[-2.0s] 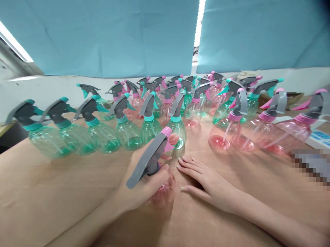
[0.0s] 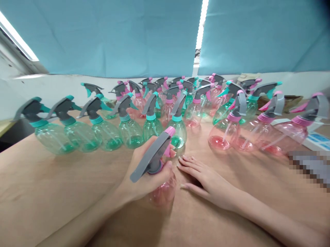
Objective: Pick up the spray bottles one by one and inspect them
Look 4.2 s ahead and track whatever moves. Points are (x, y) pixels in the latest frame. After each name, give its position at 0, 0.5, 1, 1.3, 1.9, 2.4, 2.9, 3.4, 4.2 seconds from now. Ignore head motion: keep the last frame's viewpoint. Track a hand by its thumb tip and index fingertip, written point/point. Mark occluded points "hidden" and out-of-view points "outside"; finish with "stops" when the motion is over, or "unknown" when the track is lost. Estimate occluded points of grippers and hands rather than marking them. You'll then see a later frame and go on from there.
pink spray bottle with grey trigger head: (160, 174) (174, 174) (195, 163) (211, 138) (203, 127) (201, 125) stops
pink spray bottle with grey trigger head: (228, 127) (228, 127) (228, 127) (228, 127) (228, 127) (228, 127) (228, 127) (228, 127) (232, 121)
left hand: (170, 163)/(172, 153) (189, 165)/(185, 137) (182, 181)/(175, 147) (171, 187)/(173, 166) (179, 193)/(180, 168) (179, 194)/(180, 169) (179, 192)/(180, 170) (177, 191)/(179, 168) (222, 173)/(220, 156)
right hand: (182, 190)/(177, 167) (176, 215)/(170, 171) (189, 186)/(192, 157) (204, 154)/(213, 131) (199, 138)/(208, 118) (201, 141)/(211, 118) (227, 142)/(236, 128) (229, 139)/(240, 127) (223, 122)/(233, 107)

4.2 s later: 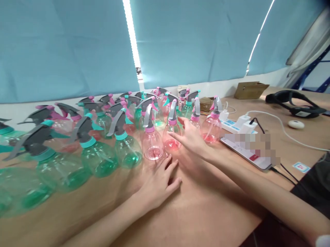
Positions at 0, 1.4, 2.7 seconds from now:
pink spray bottle with grey trigger head: (173, 130) (161, 171) outside
right hand: (169, 132)/(174, 117) (156, 195)/(161, 158) (140, 223)/(136, 195)

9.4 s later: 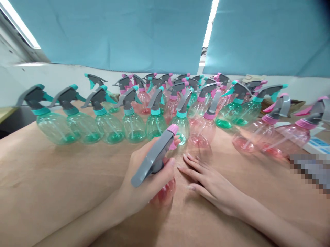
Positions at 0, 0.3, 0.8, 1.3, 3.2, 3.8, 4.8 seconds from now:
left hand: (172, 161)/(174, 155) (168, 161)/(166, 163) (167, 167)/(178, 159) unknown

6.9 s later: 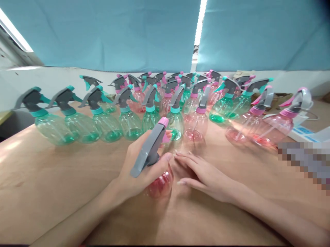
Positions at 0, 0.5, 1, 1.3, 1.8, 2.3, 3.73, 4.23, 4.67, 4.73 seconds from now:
pink spray bottle with grey trigger head: hidden (189, 160) (233, 143) (230, 128) (222, 118) stops
pink spray bottle with grey trigger head: (250, 120) (250, 120) (250, 120) (250, 120) (250, 120) (250, 120) (241, 139) (181, 161) (146, 168) (145, 167)

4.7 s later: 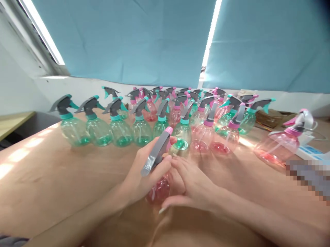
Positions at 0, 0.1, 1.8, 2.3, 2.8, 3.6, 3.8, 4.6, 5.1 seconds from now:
pink spray bottle with grey trigger head: (158, 172) (158, 171) (168, 161) stops
left hand: (170, 157)/(176, 143) (170, 157)/(177, 142) (177, 150)/(182, 147) unknown
right hand: (160, 213)/(159, 161) (166, 207)/(163, 160) (189, 190)/(182, 165) (189, 186)/(184, 164) unknown

